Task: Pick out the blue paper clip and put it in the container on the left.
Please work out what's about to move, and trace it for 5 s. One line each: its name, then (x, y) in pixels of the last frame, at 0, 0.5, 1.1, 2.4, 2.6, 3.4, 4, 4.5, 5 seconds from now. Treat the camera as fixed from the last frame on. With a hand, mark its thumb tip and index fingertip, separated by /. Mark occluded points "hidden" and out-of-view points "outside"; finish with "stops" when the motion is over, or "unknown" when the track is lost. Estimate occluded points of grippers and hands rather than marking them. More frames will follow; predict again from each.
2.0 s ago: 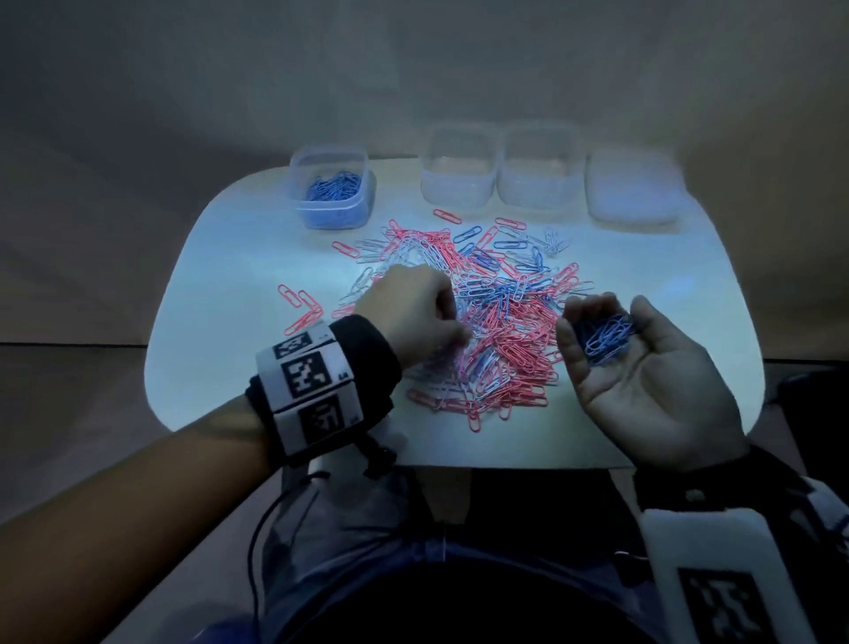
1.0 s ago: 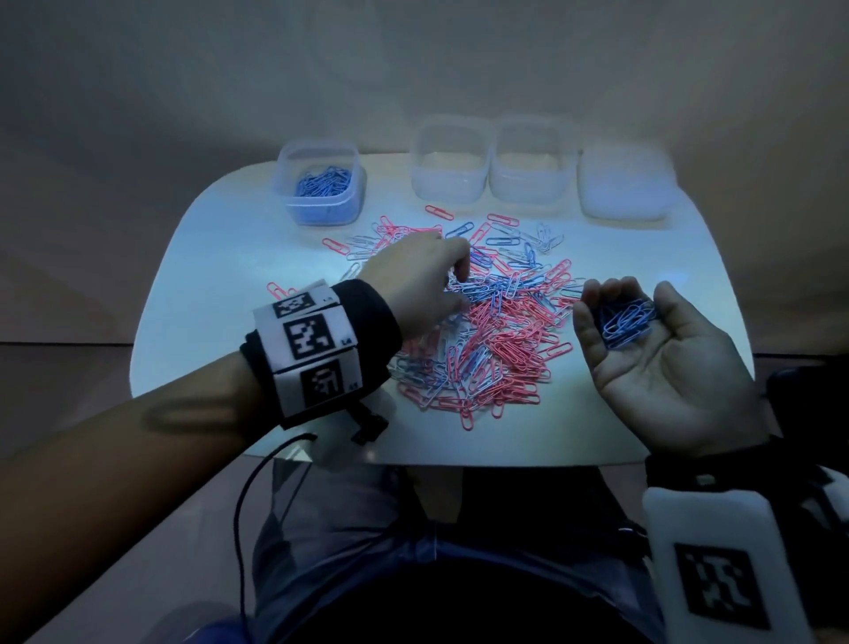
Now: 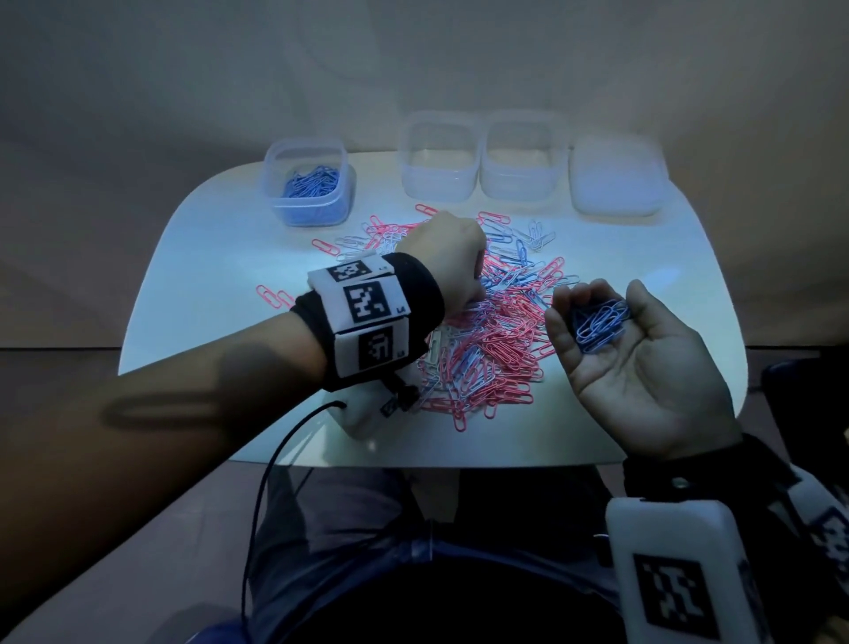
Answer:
bunch of blue paper clips: (600, 324) (577, 316) (577, 320) (580, 336) (584, 334) (575, 331) (579, 326) (580, 320) (557, 310)
left hand: (484, 282)/(472, 270) (476, 257)/(467, 263) (482, 295)/(474, 283) (482, 253)/(477, 257) (472, 274)/(474, 257) (475, 280)/(471, 278) (463, 261)/(453, 276) (467, 273)/(468, 269) (497, 278)/(485, 282)
right hand: (639, 278)/(613, 287) (606, 266)/(569, 276) (601, 273)/(574, 282) (607, 291)/(561, 300) (612, 290)/(562, 299) (601, 288)/(552, 296) (604, 283)/(554, 291) (610, 278)/(555, 281) (586, 265)/(531, 275)

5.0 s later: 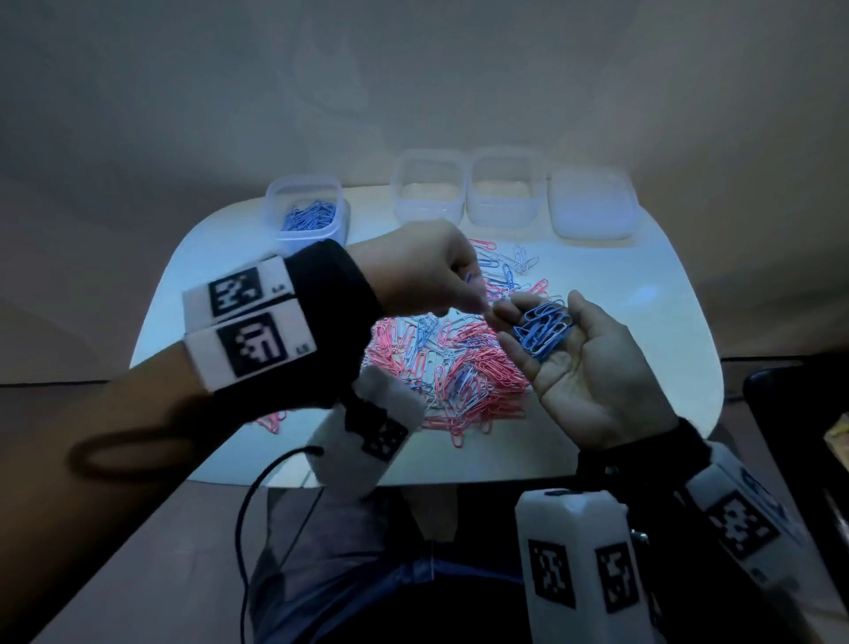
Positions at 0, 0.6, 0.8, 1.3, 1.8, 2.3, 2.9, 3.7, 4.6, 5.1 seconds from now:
bunch of blue paper clips: (543, 328) (494, 339) (437, 309) (482, 285) (490, 294) (477, 306) (385, 207) hidden hidden hidden
left hand: (485, 300)/(475, 305) (312, 256)/(288, 202) (311, 257)/(280, 189) (476, 315)/(478, 310) (479, 303)/(479, 310) (348, 297)/(355, 294) (320, 253)/(266, 145) (319, 262)/(276, 169) (419, 297)/(433, 286) (427, 265)/(419, 259)
right hand: (567, 286)/(516, 297) (504, 282)/(475, 301) (461, 257)/(407, 265) (521, 252)/(454, 246) (531, 267)/(459, 249) (537, 267)/(462, 259) (346, 181)/(343, 187) (430, 136)/(414, 146) (486, 269)/(474, 252) (452, 257)/(450, 251)

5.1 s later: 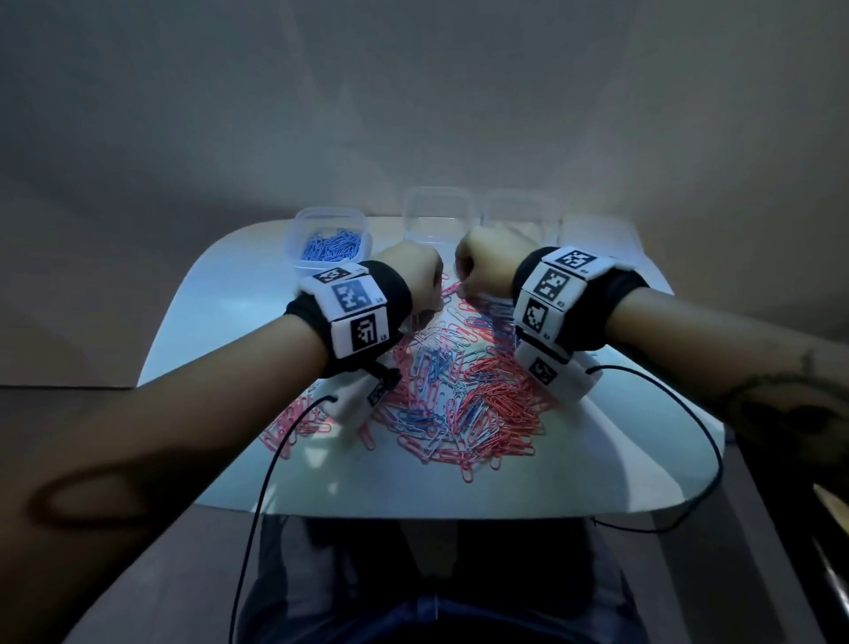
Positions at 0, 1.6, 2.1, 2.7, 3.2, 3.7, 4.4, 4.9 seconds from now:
small bunch of blue paper clips: hidden (395, 316) (409, 325) (424, 334) (445, 336) (427, 342) (425, 349) (477, 318)
blue paper clip: hidden hidden hidden hidden hidden (526, 308) (569, 288) (510, 280)
left hand: (440, 298)/(433, 291) (375, 269)/(400, 270) unknown
right hand: (465, 291)/(463, 286) (475, 232)/(483, 234) (505, 319)/(504, 310) (505, 278)/(508, 274) (547, 299)/(541, 289) (539, 315)/(548, 310) (571, 303)/(591, 296) (521, 294)/(507, 289)

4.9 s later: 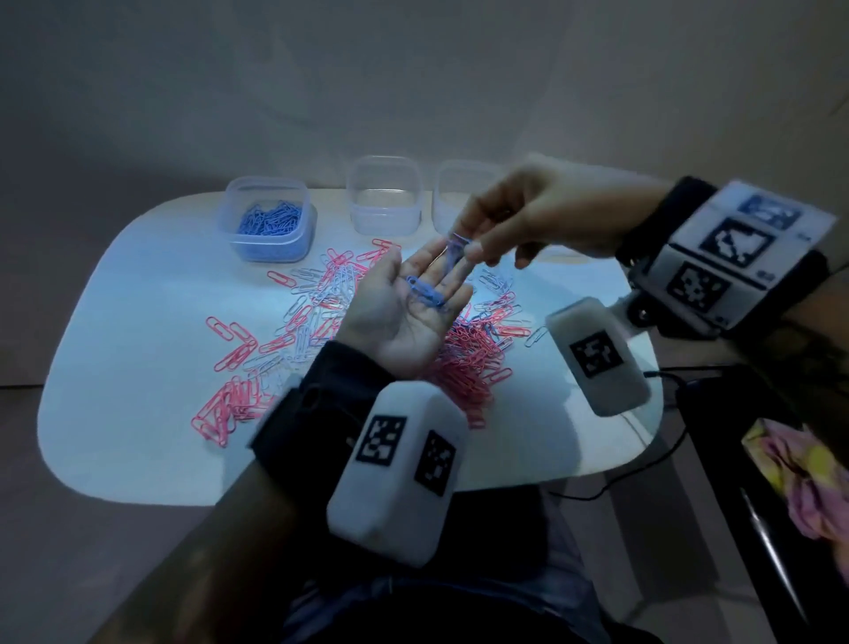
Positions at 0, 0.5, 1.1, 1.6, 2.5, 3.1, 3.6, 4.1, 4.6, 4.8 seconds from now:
small bunch of blue paper clips: (424, 291) (387, 310) (340, 333) (375, 323) (335, 323) (344, 329) (373, 308) (348, 316) (355, 324) (358, 327)
left hand: (398, 244)/(455, 234) (313, 272)/(286, 297) (309, 287)/(348, 276) (349, 278)/(398, 265) (335, 272)/(325, 296) (320, 282)/(358, 267) (347, 263)/(406, 240) (335, 266)/(381, 249) (336, 277)/(383, 255) (339, 281)/(389, 259)
right hand: (467, 263)/(452, 257) (448, 288)/(444, 281) (453, 293)/(437, 280) (400, 291)/(398, 281) (445, 307)/(435, 298) (446, 301)/(462, 293) (393, 281)/(386, 278) (501, 310)/(488, 290) (507, 296)/(510, 282) (484, 332)/(504, 323)

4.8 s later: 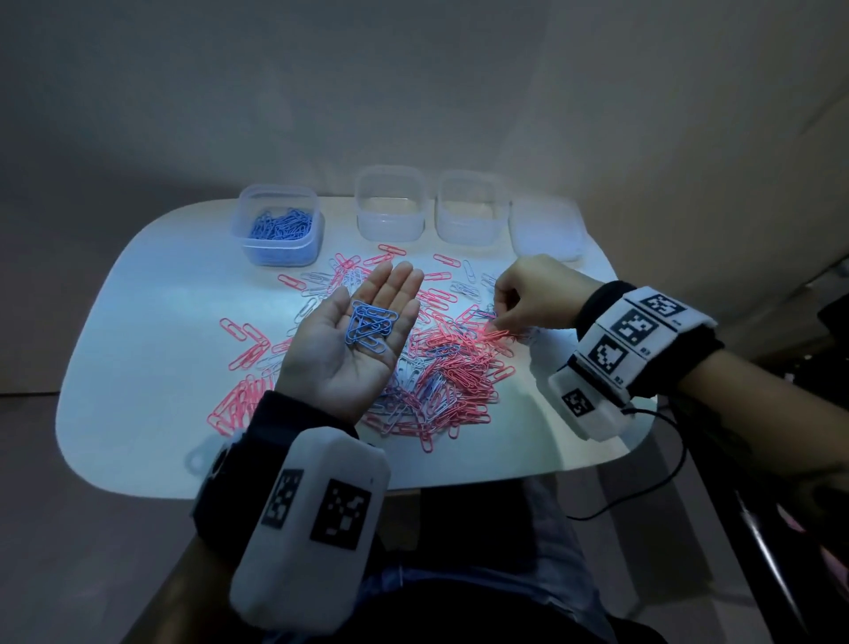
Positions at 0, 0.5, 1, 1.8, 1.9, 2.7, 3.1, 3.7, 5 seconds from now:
small bunch of blue paper clips: (370, 327) (387, 331) (416, 338) (363, 339) (361, 337) (346, 358) hidden hidden (383, 341)
left hand: (351, 283)/(400, 262) (366, 288)/(412, 271) (429, 282)/(443, 283) (365, 269)/(362, 306) (363, 273)/(362, 305) (361, 296)/(347, 329) (437, 311)/(435, 327) (429, 325)/(423, 325) (387, 302)/(394, 300)
right hand: (487, 333)/(506, 324) (480, 297)/(487, 291) (447, 301)/(444, 297) (461, 311)/(471, 306) (464, 305)/(475, 303) (463, 329)/(463, 323) (472, 325)/(465, 319) (475, 318)/(470, 312) (470, 292)/(473, 289)

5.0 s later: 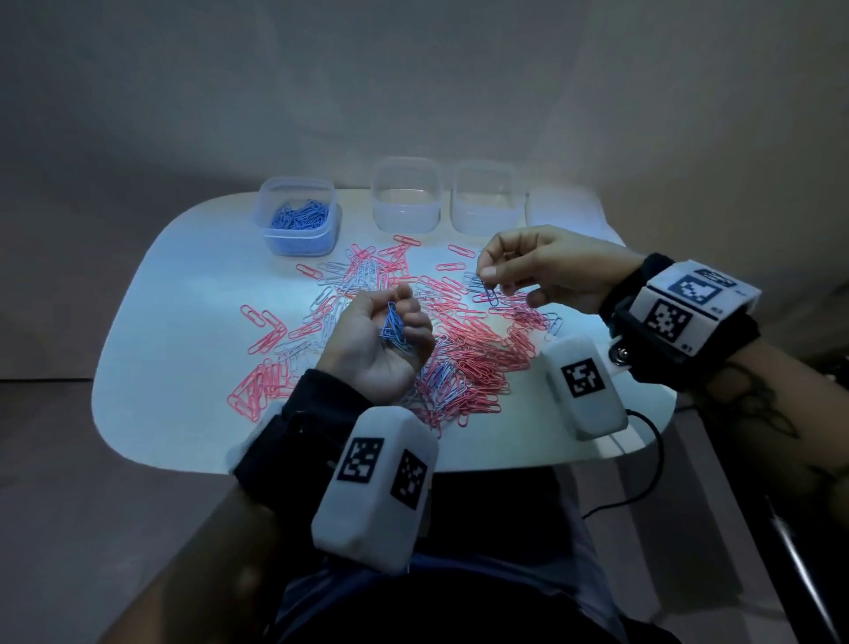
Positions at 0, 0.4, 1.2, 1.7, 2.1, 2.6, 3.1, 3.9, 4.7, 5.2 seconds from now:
small bunch of blue paper clips: (394, 328) (395, 317) hidden hidden hidden hidden (349, 280) (322, 281) hidden hidden
blue paper clip: hidden hidden hidden hidden (434, 270) (452, 288) (448, 279) hidden hidden hidden
left hand: (399, 290)/(404, 287) (383, 263)/(431, 260) (357, 346)/(366, 332) (413, 333)/(397, 319) (399, 331)/(387, 320) (412, 319)/(391, 311) (376, 262)/(358, 268) (329, 236)/(320, 278) (352, 259)/(342, 291) (347, 292)/(337, 302)
right hand: (481, 280)/(484, 277) (387, 283)/(383, 272) (426, 317)/(419, 295) (446, 298)/(444, 296) (421, 262)/(428, 256) (442, 280)/(450, 275) (438, 269)/(446, 265) (360, 240)/(365, 230) (396, 294)/(394, 303) (381, 317)/(389, 299)

